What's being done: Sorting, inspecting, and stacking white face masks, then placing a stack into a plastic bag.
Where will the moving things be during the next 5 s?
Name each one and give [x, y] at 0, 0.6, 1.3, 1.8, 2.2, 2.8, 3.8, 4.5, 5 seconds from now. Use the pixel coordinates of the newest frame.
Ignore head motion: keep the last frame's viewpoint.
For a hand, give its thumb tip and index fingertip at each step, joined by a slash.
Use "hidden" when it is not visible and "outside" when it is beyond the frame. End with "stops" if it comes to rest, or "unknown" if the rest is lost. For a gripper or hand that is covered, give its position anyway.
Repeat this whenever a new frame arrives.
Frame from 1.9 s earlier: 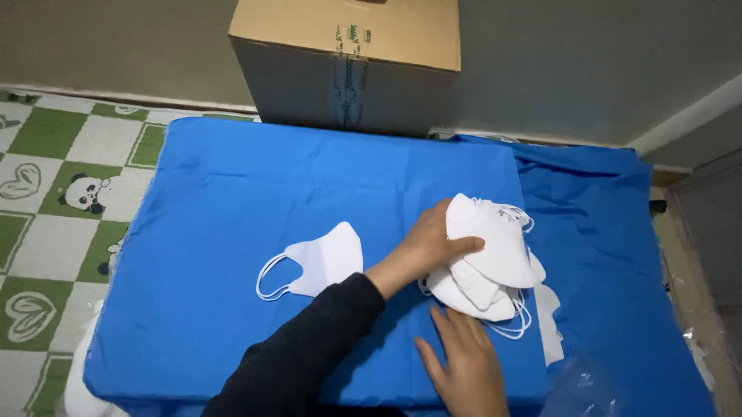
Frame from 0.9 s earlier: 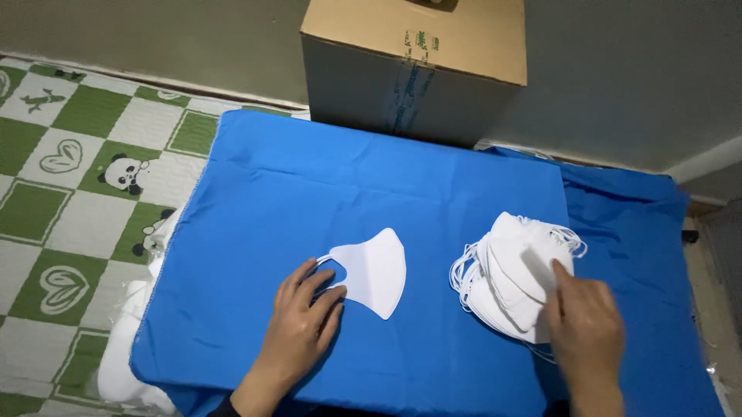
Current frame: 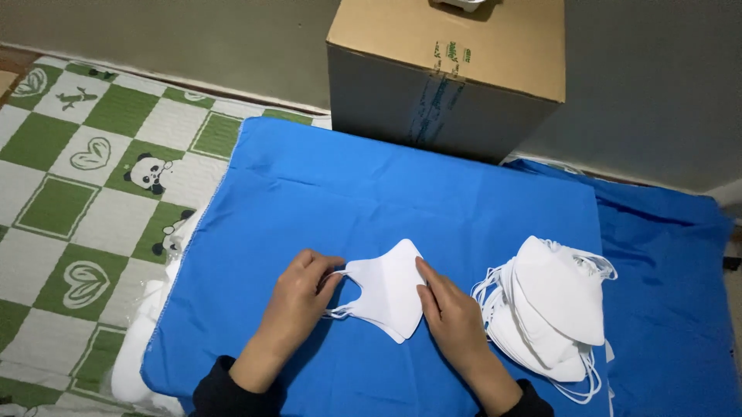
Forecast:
white folded face mask: [561, 290] [561, 290] [561, 290] [555, 295] [443, 316] [393, 289] stops
left hand: [339, 278]/[341, 263] [340, 281]/[345, 265] [343, 275]/[335, 246] [343, 276]/[334, 249] [343, 305]/[338, 232] [346, 287]/[356, 268] [345, 291]/[350, 262] [337, 273]/[340, 256] [337, 275]/[339, 257]
right hand: [420, 290]/[421, 260] [418, 290]/[415, 267] [547, 332]/[567, 300] [568, 328]/[577, 301] [484, 352]/[504, 304] [422, 298]/[421, 265] [426, 299]/[426, 272] [547, 330]/[566, 303] [589, 322]/[591, 305]

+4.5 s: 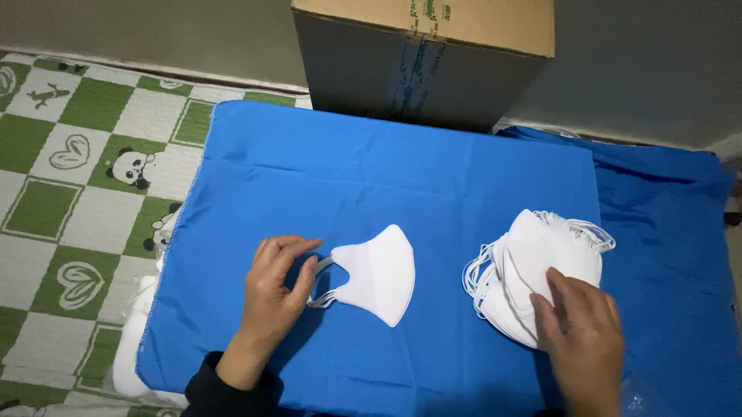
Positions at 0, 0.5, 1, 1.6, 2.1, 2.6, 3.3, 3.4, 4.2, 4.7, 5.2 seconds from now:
white folded face mask: [553, 257] [552, 265] [386, 283] [369, 275] [370, 277] [370, 275] [370, 275] [370, 275] hidden hidden hidden
white folded face mask: hidden hidden [545, 261] [545, 261] [545, 261] [545, 261] [545, 268] [564, 266] [367, 270] stops
left hand: [316, 261]/[318, 243] [316, 263]/[318, 245] [331, 290]/[336, 252] [321, 276]/[325, 255] [321, 275]/[327, 252] [316, 264]/[313, 240] [309, 261]/[307, 243] [310, 265]/[308, 246] [319, 268]/[321, 245] [320, 276]/[324, 252] [322, 276]/[319, 242]
right hand: [537, 305]/[556, 276] [579, 294]/[580, 277] [432, 291]/[436, 251] [407, 277]/[399, 250] [405, 278]/[398, 255] [534, 308]/[556, 274] [565, 302]/[567, 269] [593, 307]/[596, 271] [406, 274]/[408, 235] [402, 279]/[396, 250] [406, 279]/[402, 249]

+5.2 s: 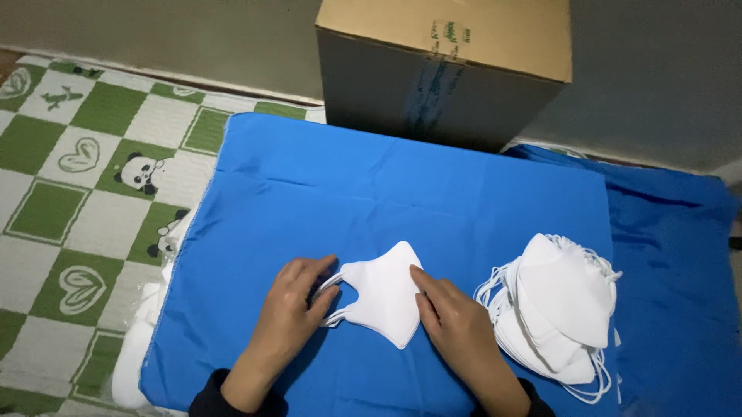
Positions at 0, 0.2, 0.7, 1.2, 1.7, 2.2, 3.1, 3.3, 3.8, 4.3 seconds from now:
white folded face mask: [567, 288] [567, 288] [567, 288] [598, 294] [397, 294] [385, 292] stops
left hand: [335, 293]/[333, 258] [332, 279]/[323, 251] [322, 278]/[317, 257] [336, 295]/[329, 254] [342, 302]/[341, 262] [330, 288]/[334, 263] [338, 287]/[331, 256] [330, 280]/[326, 253] stops
right hand: [420, 299]/[417, 268] [494, 324]/[502, 286] [552, 329]/[570, 299] [599, 355]/[605, 310] [436, 304]/[439, 266] [419, 300]/[420, 269] [451, 321]/[455, 285] [519, 318]/[542, 288] [535, 303]/[555, 274] [548, 308]/[549, 259]

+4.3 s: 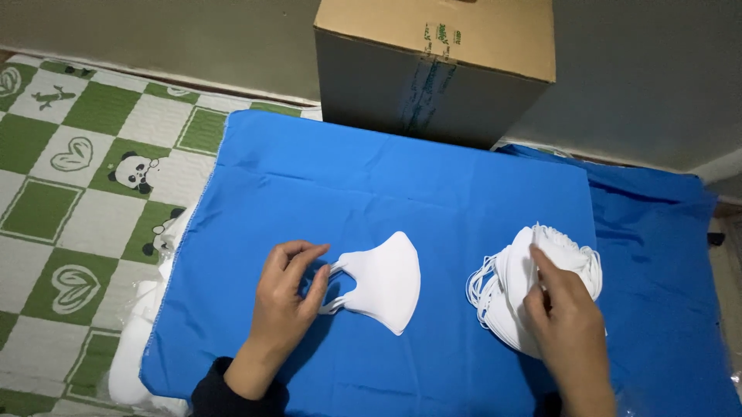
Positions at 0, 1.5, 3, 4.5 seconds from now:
white folded face mask: [553, 266] [392, 292] [384, 280] [384, 280]
left hand: [328, 270]/[325, 247] [337, 289]/[340, 256] [340, 280]/[327, 247] [332, 278]/[331, 254]
right hand: [537, 294]/[537, 248] [426, 291]/[429, 250] [508, 307]/[534, 277] [525, 288]/[493, 252]

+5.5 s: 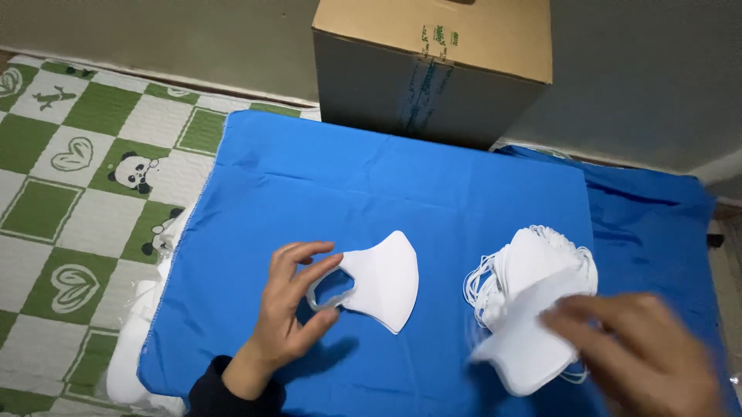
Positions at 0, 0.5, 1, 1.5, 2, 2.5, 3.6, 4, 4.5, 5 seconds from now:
white folded face mask: [533, 334] [390, 285] [382, 285] [385, 283] [385, 283] [385, 283] hidden hidden hidden hidden
white folded face mask: hidden [544, 281] [544, 281] [544, 281] [544, 281] [548, 275] [387, 287] [382, 276] [381, 276] [383, 269]
left hand: [341, 309]/[343, 258] [330, 281]/[334, 255] [330, 283]/[335, 259] [336, 287]/[333, 258] [334, 273]/[326, 246] [331, 273]/[326, 247] [338, 295]/[343, 268] [327, 287]/[338, 260] [322, 284]/[331, 261] [331, 289]/[329, 257]
right hand: [568, 349]/[548, 325] [421, 290]/[428, 248] [407, 290]/[410, 260] [419, 293]/[422, 263] [495, 287]/[537, 254] [556, 289]/[555, 272] [417, 296]/[409, 276] [408, 288]/[412, 250] [407, 288]/[413, 249] [423, 289]/[427, 261]

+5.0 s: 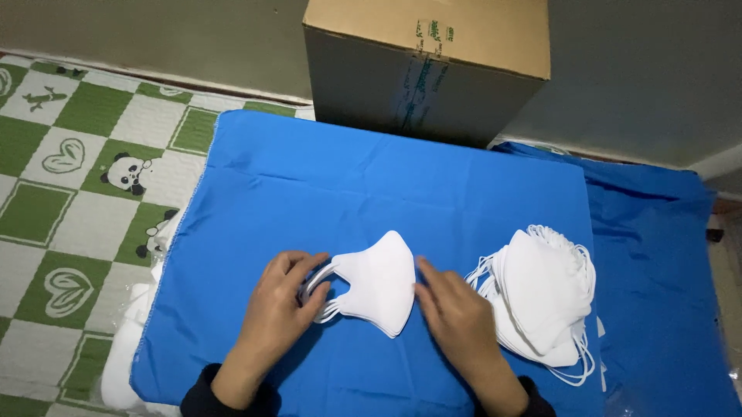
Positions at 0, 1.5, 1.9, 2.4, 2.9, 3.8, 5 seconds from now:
white folded face mask: [543, 290] [401, 350] [377, 307] [369, 281] [367, 279] [357, 269] [357, 269]
white folded face mask: hidden [534, 309] [534, 309] [534, 309] [534, 309] [534, 309] [370, 327]
left hand: [326, 290]/[324, 258] [324, 354]/[340, 253] [331, 308]/[336, 270] [324, 283]/[326, 258] [324, 287]/[327, 260] [318, 276]/[306, 245] [312, 365]/[346, 280]
right hand: [420, 288]/[424, 259] [405, 388]/[411, 372] [427, 317]/[407, 311] [406, 288]/[400, 274] [401, 285]/[398, 261] [499, 323]/[539, 288] [439, 363]/[418, 334]

